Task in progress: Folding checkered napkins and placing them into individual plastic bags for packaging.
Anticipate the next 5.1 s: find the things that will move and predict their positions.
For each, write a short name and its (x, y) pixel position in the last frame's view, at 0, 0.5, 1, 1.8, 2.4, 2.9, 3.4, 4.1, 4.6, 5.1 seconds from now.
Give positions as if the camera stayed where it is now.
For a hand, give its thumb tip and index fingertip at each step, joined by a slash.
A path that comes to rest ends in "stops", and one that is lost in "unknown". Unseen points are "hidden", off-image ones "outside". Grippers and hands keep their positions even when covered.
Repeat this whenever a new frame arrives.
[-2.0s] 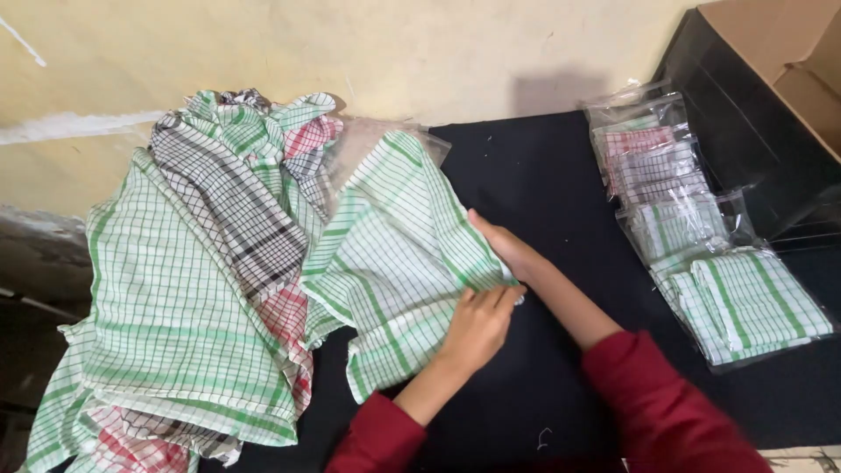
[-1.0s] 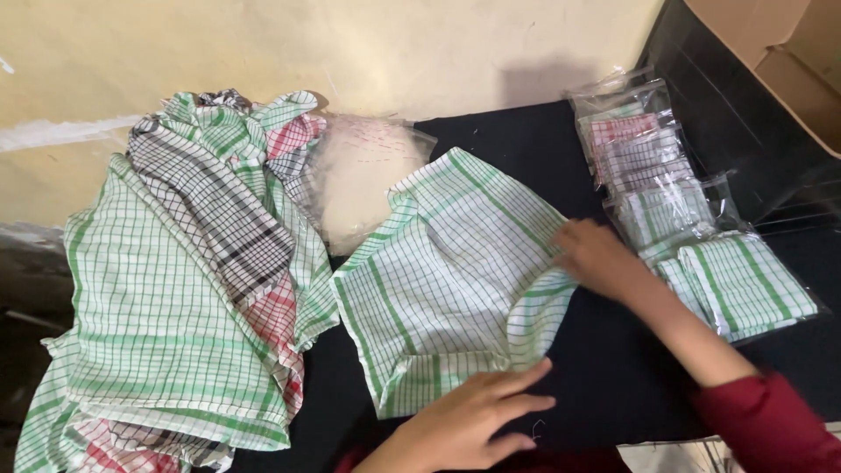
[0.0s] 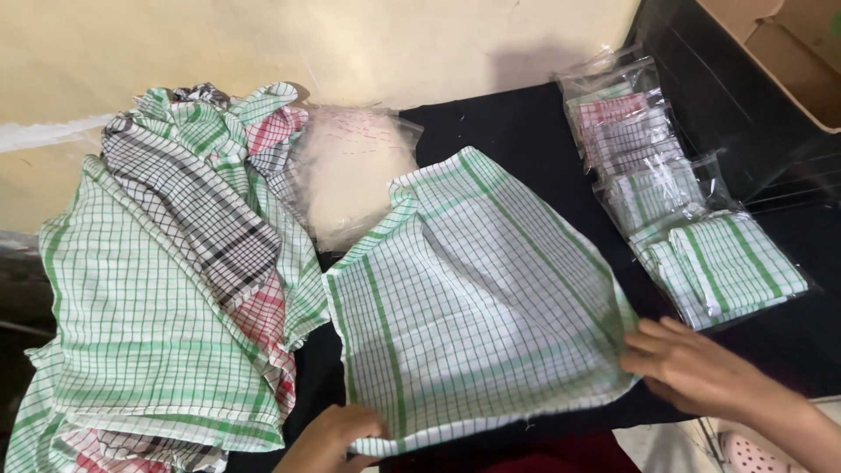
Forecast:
green and white checkered napkin: (473, 309) (481, 323) (484, 319) (472, 298) (467, 298) (463, 292) (461, 292) (457, 294) (470, 290) (469, 293)
left hand: (381, 460)/(383, 449) (348, 452)/(350, 459) (394, 257)/(390, 230) (373, 221)/(356, 197) (349, 208)/(321, 192) (330, 180)/(321, 189) (311, 172)/(295, 180) (384, 209)/(366, 184) (436, 221)/(413, 194) (333, 245)/(314, 226)
right hand: (652, 383)/(622, 375) (655, 419)/(655, 422) (499, 195)/(500, 182) (513, 154)/(525, 145) (541, 140)/(556, 134) (540, 133)/(549, 127) (523, 147)/(546, 104) (480, 184)/(481, 160) (457, 214)/(456, 187) (539, 204)/(547, 179)

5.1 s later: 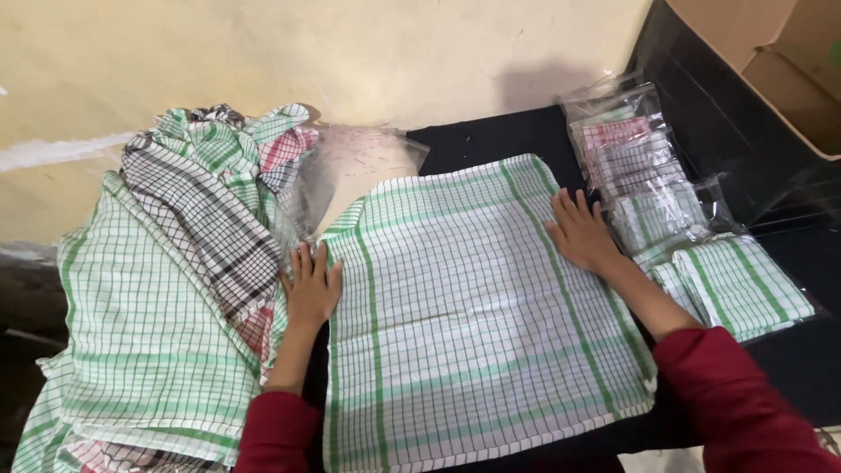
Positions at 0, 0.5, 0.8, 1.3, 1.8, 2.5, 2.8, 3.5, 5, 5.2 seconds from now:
green and white checkered napkin: (476, 313) (472, 313) (471, 311) (475, 309) (472, 308) (481, 316) (473, 316) (460, 317) (481, 370) (482, 371)
left hand: (341, 263)/(323, 244) (440, 312)/(415, 279) (371, 329)/(349, 292) (481, 380)/(457, 335) (380, 403)/(354, 362) (378, 256)/(382, 241) (370, 221)/(371, 219) (331, 204)/(339, 193) (325, 471)/(332, 467) outside
right hand: (546, 224)/(553, 200) (482, 305)/(479, 264) (556, 284)/(565, 246) (468, 383)/(469, 333) (611, 343)/(619, 304) (524, 212)/(522, 198) (504, 185)/(491, 166) (520, 176)/(511, 169) (679, 409)/(658, 397) (681, 414)/(665, 407)

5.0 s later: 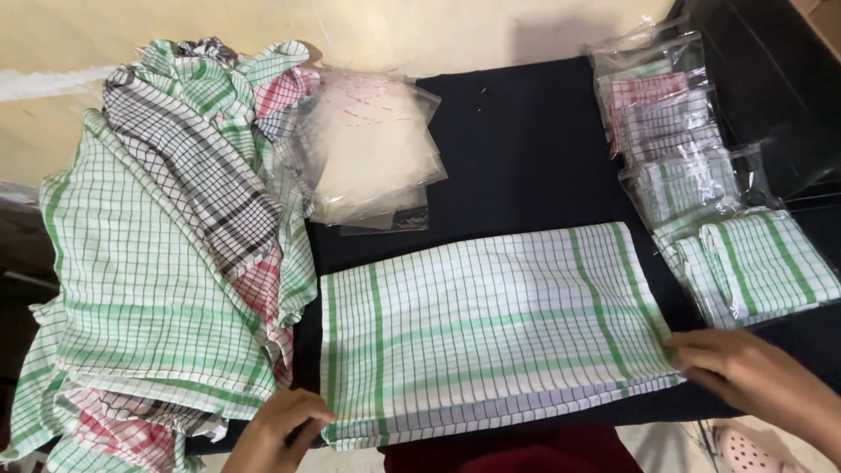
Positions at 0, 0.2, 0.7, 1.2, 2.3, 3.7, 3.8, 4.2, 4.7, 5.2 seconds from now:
green and white checkered napkin: (489, 335) (490, 336) (492, 337) (495, 341) (492, 329) (490, 329) (489, 328) (501, 333) (490, 333) (485, 315)
left hand: (328, 426)/(335, 422) (333, 437)/(338, 441) (335, 451)/(340, 442) (338, 278)/(332, 274) (483, 295)/(464, 250) (379, 363)/(350, 326) (376, 363)/(350, 325) (373, 290)/(376, 259) (348, 278)/(346, 266) (315, 269)/(317, 261)
right hand: (688, 382)/(668, 369) (689, 387)/(673, 380) (677, 404)/(673, 394) (607, 231)/(589, 223) (484, 301)/(481, 255) (621, 321)/(641, 274) (621, 320)/(641, 274) (595, 250)/(573, 224) (598, 244)/(585, 224) (646, 240)/(628, 232)

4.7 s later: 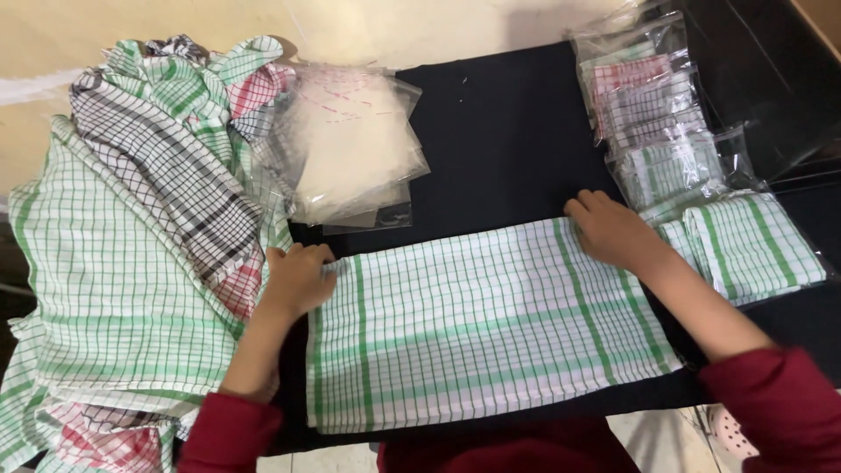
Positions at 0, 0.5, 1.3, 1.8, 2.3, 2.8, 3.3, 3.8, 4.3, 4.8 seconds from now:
green and white checkered napkin: (480, 326) (471, 309) (474, 332) (477, 333) (480, 336) (479, 335) (483, 336) (479, 336) (436, 286) (445, 277)
left hand: (334, 277)/(332, 264) (296, 270)/(298, 262) (306, 395)/(312, 386) (401, 323)/(411, 301) (435, 344)/(408, 296) (362, 349)/(325, 313) (322, 350)/(298, 361) (314, 363)/(291, 355) (342, 374)/(299, 362) (339, 380)/(303, 366)
right hand: (585, 232)/(572, 212) (632, 227)/(613, 219) (678, 356)/(643, 343) (553, 325)/(536, 292) (517, 332)/(523, 278) (587, 313)/(594, 263) (599, 298)/(599, 255) (619, 286)/(610, 280) (471, 179)/(466, 153) (359, 305)/(339, 288)

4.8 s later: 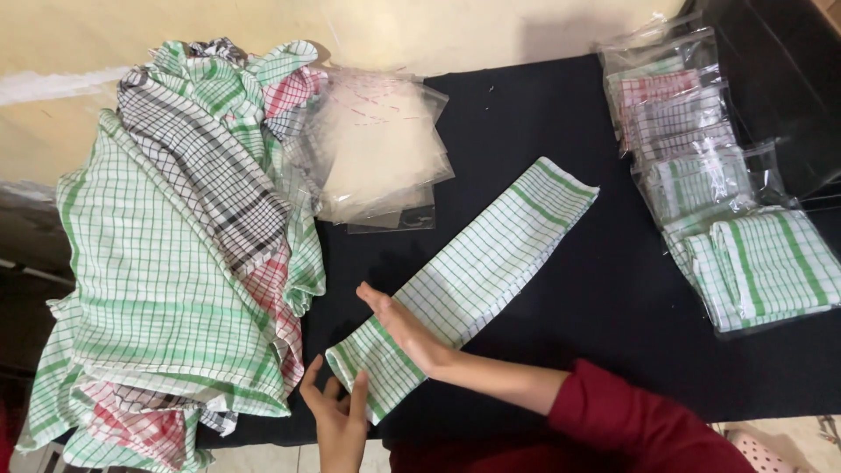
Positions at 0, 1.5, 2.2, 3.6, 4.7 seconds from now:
green and white checkered napkin: (467, 279) (491, 261) (495, 261) (466, 282) (511, 246)
left hand: (359, 375)/(323, 360) (444, 335)/(413, 294) (413, 336)/(410, 298) (373, 337)/(376, 342) (458, 240)/(461, 233)
right hand: (385, 301)/(363, 285) (408, 292)/(396, 263) (416, 354)/(404, 293) (477, 238)/(440, 221) (490, 260)/(471, 263)

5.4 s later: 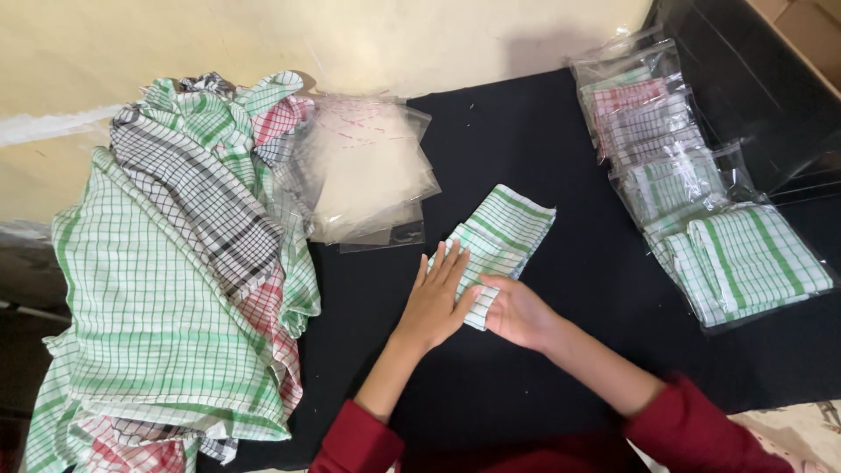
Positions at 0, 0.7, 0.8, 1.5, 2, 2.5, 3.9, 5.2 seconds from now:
green and white checkered napkin: (494, 254) (493, 257) (493, 256) (496, 250) (502, 229) (499, 230) (486, 240) (497, 236)
left hand: (481, 288)/(468, 254) (473, 288)/(470, 255) (459, 276)/(459, 249) (443, 243)/(468, 262) (473, 218)/(467, 203) (460, 225)/(450, 220) (492, 248)/(477, 217) (539, 270)/(535, 254)
right hand: (478, 276)/(464, 285) (486, 307)/(482, 261) (484, 315)/(483, 262) (508, 285)/(497, 248) (506, 226)/(500, 226) (527, 208)/(524, 205) (494, 245)/(502, 209) (542, 200)/(536, 199)

